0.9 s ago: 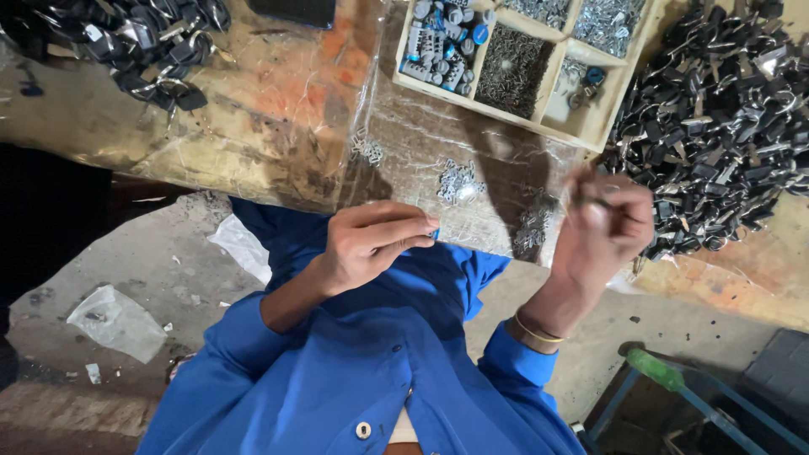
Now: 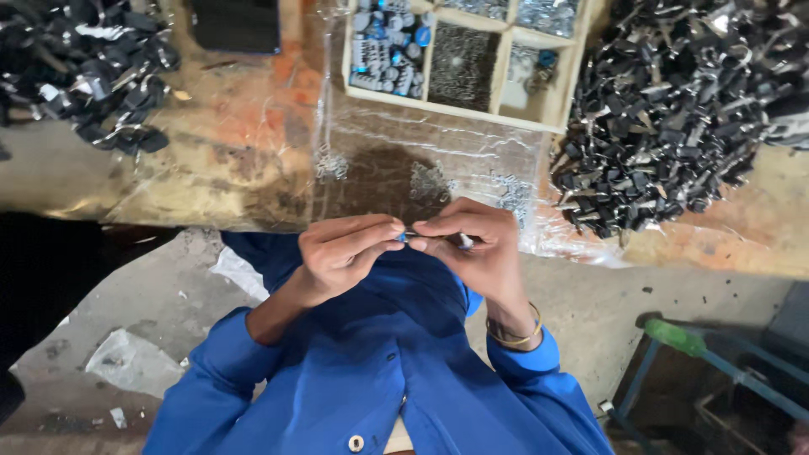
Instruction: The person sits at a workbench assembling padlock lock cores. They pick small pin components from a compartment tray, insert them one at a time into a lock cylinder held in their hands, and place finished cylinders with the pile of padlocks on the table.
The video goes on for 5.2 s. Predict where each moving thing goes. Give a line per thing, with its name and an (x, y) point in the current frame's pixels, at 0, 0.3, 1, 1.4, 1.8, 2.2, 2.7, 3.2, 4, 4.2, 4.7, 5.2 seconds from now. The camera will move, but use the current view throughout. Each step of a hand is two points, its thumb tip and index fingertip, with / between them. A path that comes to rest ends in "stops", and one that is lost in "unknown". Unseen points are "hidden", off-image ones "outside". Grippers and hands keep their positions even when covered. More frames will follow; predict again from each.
blue-capped lock cylinder: (402, 236) (402, 244) (404, 293) hidden hidden hidden hidden hidden hidden hidden hidden hidden
black-headed keys on a ring: (460, 239) (457, 253) (577, 214) (663, 186) hidden hidden hidden hidden hidden hidden hidden hidden
black-headed keys on a ring: hidden hidden hidden hidden hidden (624, 189) (499, 131) (494, 126) stops
left hand: (398, 241)/(395, 226) (390, 250)/(392, 232) (389, 284)/(393, 257) (399, 301)/(408, 276) (402, 197)/(400, 170) (381, 35)/outside (397, 11)/outside (463, 50)/(474, 17) (452, 39)/(456, 7) (454, 45)/(456, 15) stops
right hand: (414, 244)/(420, 223) (417, 253)/(419, 240) (431, 304)/(424, 299) (640, 133)/(658, 128) (606, 155)/(617, 151) (608, 156)/(614, 180) (503, 139)/(510, 124) (482, 74)/(494, 52) (497, 17)/outside (492, 20)/(486, 13) (482, 23)/(475, 12) (472, 29)/(468, 16)

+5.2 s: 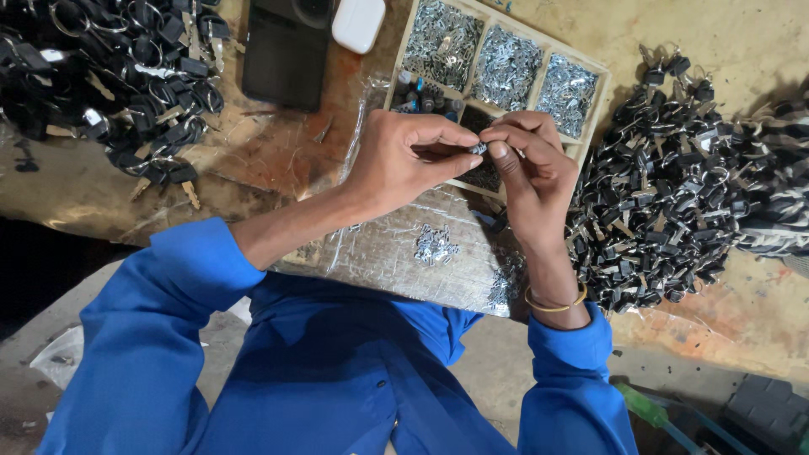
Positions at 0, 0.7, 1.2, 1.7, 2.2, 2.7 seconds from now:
right hand: (488, 147)/(486, 136) (500, 141)/(504, 136) (512, 134)/(514, 134) (500, 144)/(503, 141) (491, 143)/(500, 142) (494, 150)/(497, 137)

